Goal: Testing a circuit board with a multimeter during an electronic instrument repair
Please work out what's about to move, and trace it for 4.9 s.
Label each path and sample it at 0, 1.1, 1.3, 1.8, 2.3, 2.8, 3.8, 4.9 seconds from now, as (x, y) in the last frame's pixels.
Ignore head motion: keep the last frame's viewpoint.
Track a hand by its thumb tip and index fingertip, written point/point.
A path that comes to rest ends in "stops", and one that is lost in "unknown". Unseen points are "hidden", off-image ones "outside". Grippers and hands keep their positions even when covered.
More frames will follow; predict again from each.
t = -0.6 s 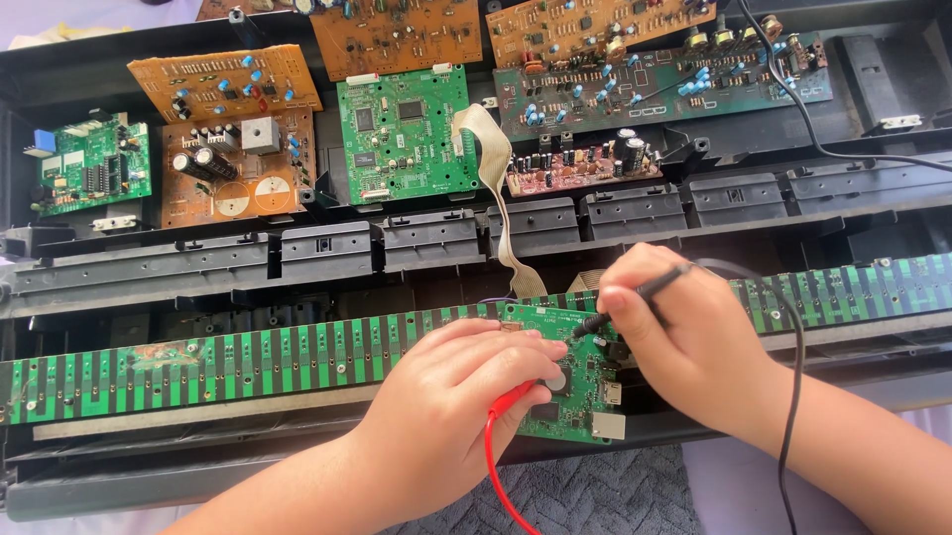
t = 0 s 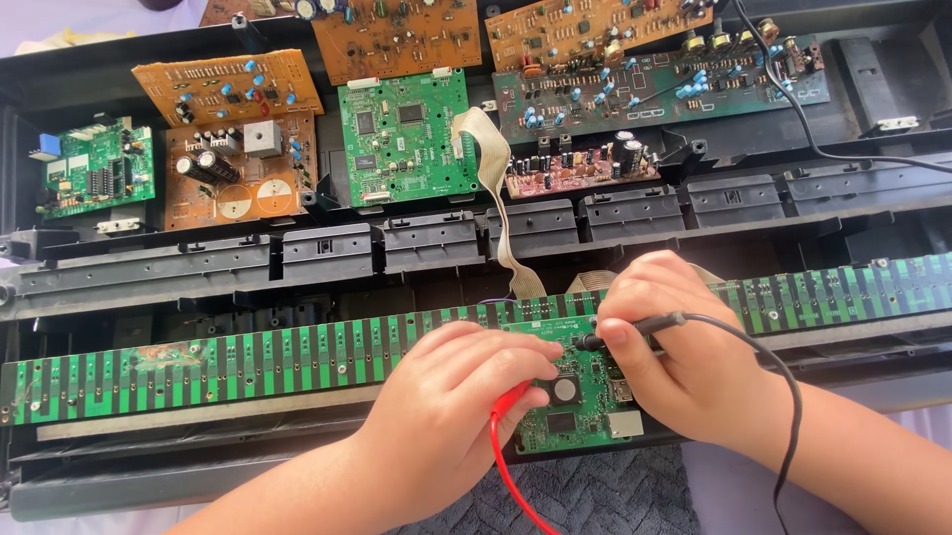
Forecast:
red multimeter probe: (512, 397) (497, 368) (497, 368) (508, 392) (516, 407) stops
black multimeter probe: (632, 330) (617, 360) (615, 363) (618, 361) (619, 365) (617, 373) (618, 378) (635, 346)
left hand: (542, 386)/(546, 377) (518, 368)/(527, 357) (515, 366)/(524, 355) (532, 383)/(537, 368) (545, 396)/(547, 381) stops
right hand: (619, 327)/(607, 336) (590, 360)/(587, 359) (586, 367)/(586, 366) (589, 362)/(588, 361) (588, 366)/(588, 364) (584, 375)/(583, 366) (587, 383)/(584, 373) (614, 334)/(618, 354)

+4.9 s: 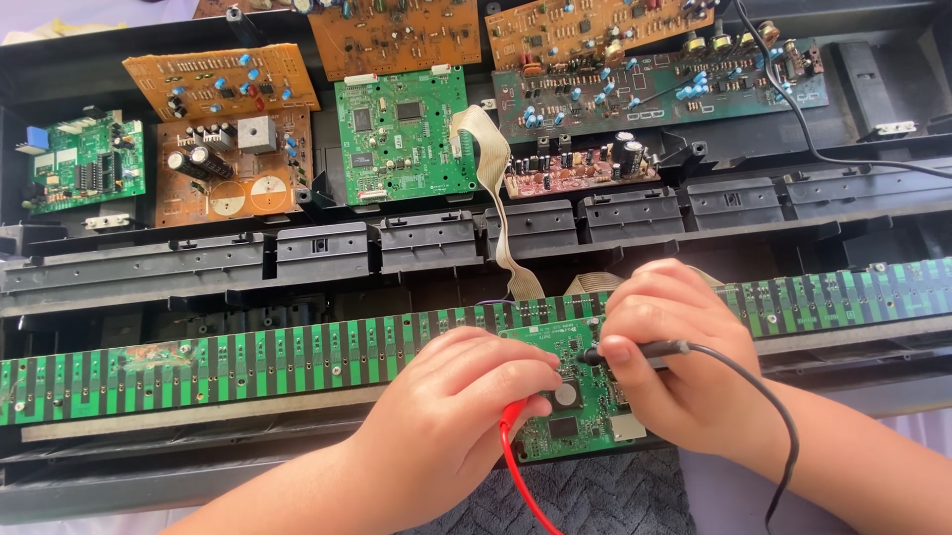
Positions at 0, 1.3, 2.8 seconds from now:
red multimeter probe: (513, 410) (508, 411) (569, 355)
black multimeter probe: (637, 351) hidden (671, 289)
left hand: (544, 399)/(549, 383) (536, 397)/(546, 385) (531, 394)/(569, 389)

